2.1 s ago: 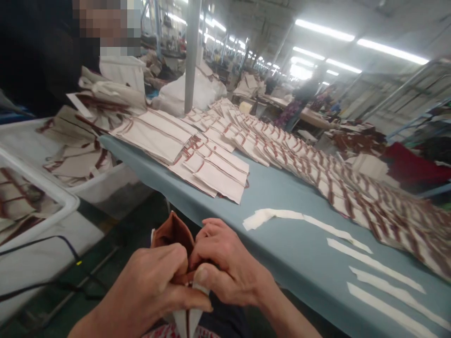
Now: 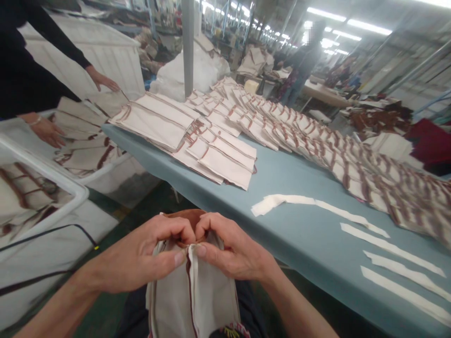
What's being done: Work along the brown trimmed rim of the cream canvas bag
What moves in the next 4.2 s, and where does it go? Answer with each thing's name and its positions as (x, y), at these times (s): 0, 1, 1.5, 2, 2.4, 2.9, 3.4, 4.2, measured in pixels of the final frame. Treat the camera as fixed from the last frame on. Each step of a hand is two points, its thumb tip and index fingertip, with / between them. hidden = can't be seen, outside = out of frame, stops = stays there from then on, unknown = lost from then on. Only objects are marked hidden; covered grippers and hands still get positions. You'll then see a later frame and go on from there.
cream canvas bag with brown trim: (192, 282) (184, 286) (198, 285) (201, 283) (208, 273) (207, 274) (204, 272) (202, 278)
left hand: (187, 251)/(180, 259) (172, 249)/(164, 263) (177, 235)/(178, 247) (177, 251)/(188, 259) (172, 256)/(201, 252) (178, 252)/(192, 238) unknown
right hand: (187, 253)/(202, 248) (183, 251)/(192, 255) (195, 242)/(211, 243) (202, 253)/(205, 255) (204, 257)/(207, 253) (208, 262)/(215, 258) (205, 252)/(216, 259) (182, 260)/(223, 258)

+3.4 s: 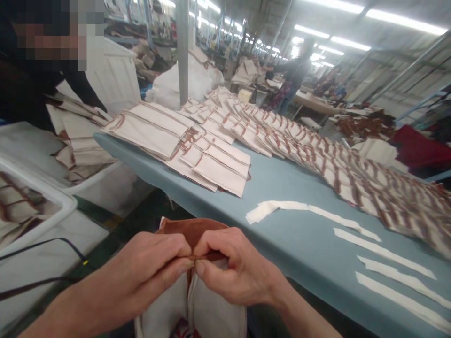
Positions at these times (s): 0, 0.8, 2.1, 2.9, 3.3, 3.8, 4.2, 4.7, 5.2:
cream canvas bag with brown trim: (192, 289) (190, 295) (192, 255) (174, 286) (164, 293) (163, 297) (161, 298) (165, 301) (162, 304)
right hand: (195, 267)/(206, 274) (169, 278)/(213, 273) (217, 236)/(225, 251) (180, 249)/(192, 249) (176, 253)/(189, 251) (171, 256)/(185, 252) (174, 251)/(186, 253) (174, 258)/(184, 261) (172, 252)/(178, 260)

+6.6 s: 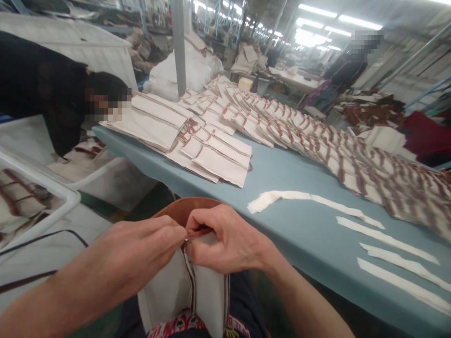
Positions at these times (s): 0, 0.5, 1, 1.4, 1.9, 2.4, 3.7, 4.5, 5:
cream canvas bag with brown trim: (186, 274) (186, 284) (183, 282) (189, 264) (189, 269) (187, 250) (189, 266) (188, 271) (183, 272)
left hand: (171, 240)/(170, 260) (172, 247)/(189, 250) unknown
right hand: (192, 250)/(198, 246) (187, 256)/(200, 251) (196, 251)/(206, 250) (191, 264)/(199, 272) (173, 300)/(201, 283) (165, 279)/(203, 268) (209, 220)/(218, 227) (206, 220)/(216, 226) (199, 225)/(202, 229)

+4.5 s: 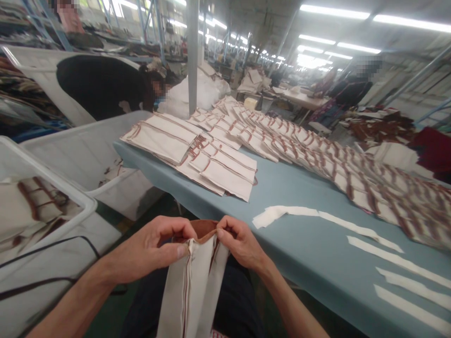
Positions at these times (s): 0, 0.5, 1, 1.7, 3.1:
cream canvas bag with brown trim: (195, 282) (191, 282) (183, 281) (182, 286) (186, 285)
left hand: (192, 250)/(185, 255) (189, 251)/(183, 259) (185, 249)/(183, 263) (185, 254)/(172, 265) (177, 238)/(165, 253)
right hand: (213, 231)/(222, 239) (207, 236)/(209, 240) (183, 255)/(198, 251) (185, 257)/(199, 256) (180, 238)/(181, 239)

